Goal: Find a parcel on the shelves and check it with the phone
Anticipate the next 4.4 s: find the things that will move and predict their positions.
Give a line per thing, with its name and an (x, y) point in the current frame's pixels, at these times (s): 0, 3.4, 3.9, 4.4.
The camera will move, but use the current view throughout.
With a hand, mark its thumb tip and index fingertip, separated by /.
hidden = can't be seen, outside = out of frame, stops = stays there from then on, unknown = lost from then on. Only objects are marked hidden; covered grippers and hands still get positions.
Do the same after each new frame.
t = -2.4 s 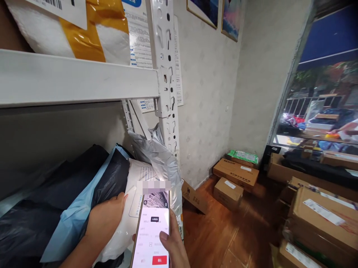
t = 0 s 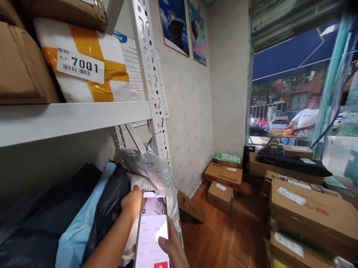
smartphone: (153, 232) hidden hidden outside
white plastic mailer bag with blue print: (137, 208) (142, 221) stops

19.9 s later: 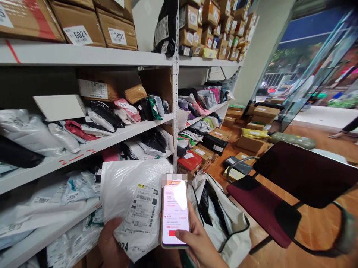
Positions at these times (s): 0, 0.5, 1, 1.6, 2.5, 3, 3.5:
white bubble mailer with shipping label: hidden hidden (133, 203) (133, 202) (144, 215) (153, 224) (156, 224)
right hand: (175, 234)/(178, 195) (177, 237)/(179, 193) (176, 241)/(177, 196) (176, 240)/(180, 193) (182, 230)/(180, 194) (182, 204)/(180, 196) (182, 217)/(182, 196)

